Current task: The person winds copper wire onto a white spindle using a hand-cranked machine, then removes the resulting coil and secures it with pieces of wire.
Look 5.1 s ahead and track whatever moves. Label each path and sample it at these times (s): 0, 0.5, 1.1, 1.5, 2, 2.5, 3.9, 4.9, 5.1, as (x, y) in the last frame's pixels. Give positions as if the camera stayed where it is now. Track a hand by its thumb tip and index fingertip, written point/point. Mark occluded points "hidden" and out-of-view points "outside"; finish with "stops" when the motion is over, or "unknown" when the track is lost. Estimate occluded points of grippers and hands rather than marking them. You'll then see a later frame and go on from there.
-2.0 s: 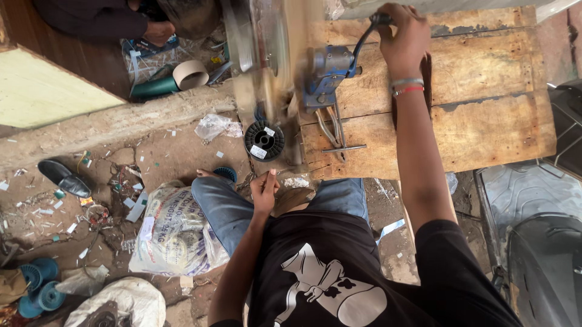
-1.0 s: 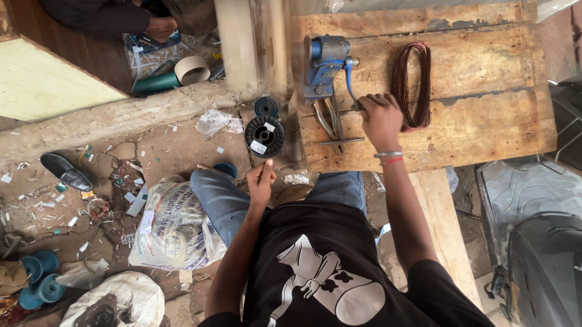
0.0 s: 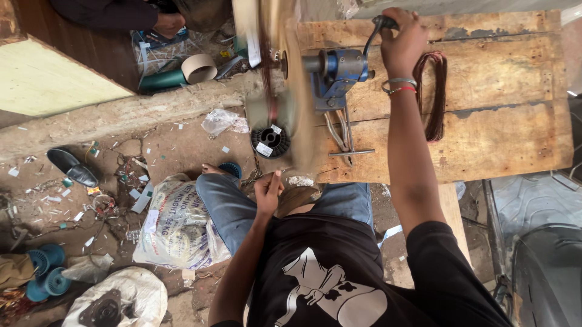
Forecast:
blue crank with black handle: (376, 29) (360, 87) (386, 99) (390, 38) (367, 56) (365, 112) (361, 87) (384, 32) (371, 26)
copper wire winding: (266, 65) (263, 62) (266, 60) (271, 63) (265, 67) (270, 68) (261, 65) (257, 58) (255, 58)
right hand: (386, 29)/(386, 16) (358, 88)/(369, 79) (406, 99)/(400, 96) (407, 34)/(403, 22) (365, 55)/(366, 43) (373, 123)/(375, 115) (359, 91)/(367, 82) (398, 27)/(397, 14) (381, 22)/(381, 10)

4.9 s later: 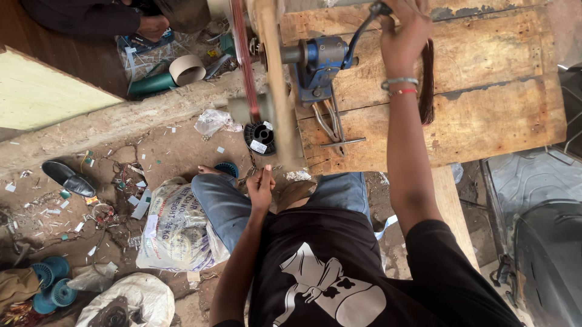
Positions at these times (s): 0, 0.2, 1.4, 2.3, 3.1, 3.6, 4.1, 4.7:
blue crank with black handle: (369, 18) (356, 14) (376, 61) (351, 75) (379, 54) (355, 18) (347, 88) (376, 69)
right hand: (383, 12)/outside (366, 9)/outside (394, 55)/(392, 51) (352, 75)/(347, 67) (393, 43)/(390, 41) (360, 14)/(358, 4) (355, 94)/(351, 84) (395, 62)/(391, 58)

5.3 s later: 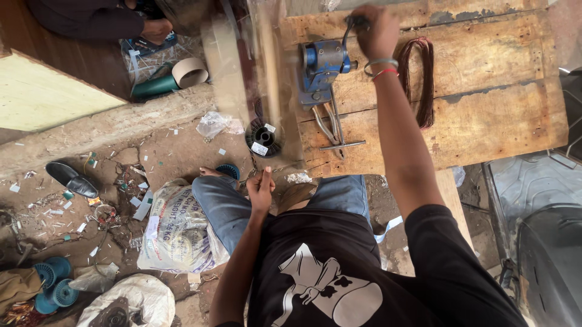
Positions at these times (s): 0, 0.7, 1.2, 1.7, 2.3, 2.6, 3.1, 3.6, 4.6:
blue crank with black handle: (352, 24) (358, 111) (378, 45) (351, 36) (357, 108) (370, 86) (364, 14) (352, 74) (372, 21)
right hand: (358, 20)/(355, 13) (368, 110)/(366, 107) (403, 38)/(393, 22) (357, 30)/(354, 24) (368, 109)/(365, 105) (396, 84)/(386, 78) (372, 13)/(372, 0) (350, 77)/(362, 72) (391, 18)/(385, 5)

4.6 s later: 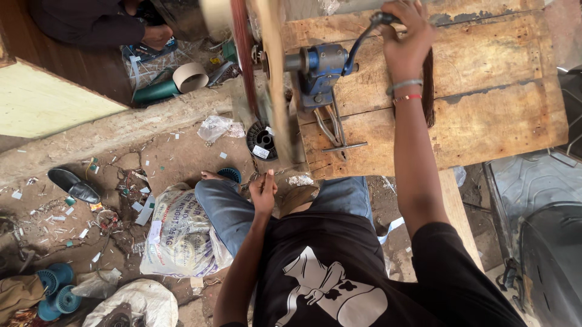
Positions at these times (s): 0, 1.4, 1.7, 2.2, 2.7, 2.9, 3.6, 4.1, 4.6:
blue crank with black handle: (371, 25) (383, 62) (367, 20) (353, 62) (349, 111) (342, 169) stops
white spindle on wooden frame: (260, 60) (264, 63) (262, 63) (262, 65) (258, 52) (250, 59) (262, 82) (229, 101) (232, 106)
left hand: (270, 171)/(274, 188) (270, 171)/(275, 187) (268, 171)/(274, 191) (265, 162)/(271, 184) (263, 159)/(265, 177) (259, 156)/(261, 161) (262, 92)/(257, 79) (231, 84)/(225, 64) (227, 83)/(228, 84)
right hand: (389, 22)/(383, 10) (403, 47)/(392, 42) (381, 19)/(376, 9) (356, 71)/(353, 56) (348, 114)/(352, 101) (347, 105)/(345, 98) unknown

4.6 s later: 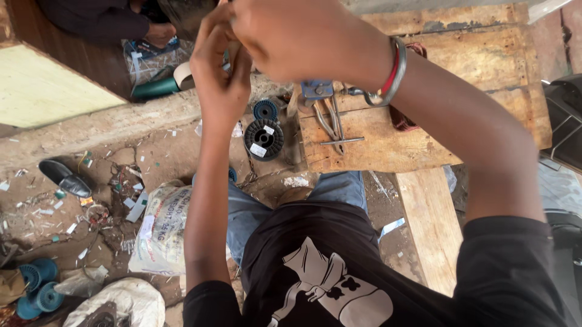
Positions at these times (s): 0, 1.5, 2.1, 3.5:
white spindle on wooden frame: (247, 59) (266, 46) (266, 46) (277, 42)
copper wire winding: hidden hidden (263, 55) (251, 51)
short piece of thin wire: hidden (376, 141) hidden (252, 104)
left hand: (246, 34)/(247, 34) (297, 94)/(300, 94) (280, 130)/(296, 129) outside/(245, 0)
right hand: (257, 34)/(250, 32) (459, 102)/(441, 114) (339, 120)/(347, 105) (263, 91)/(250, 94)

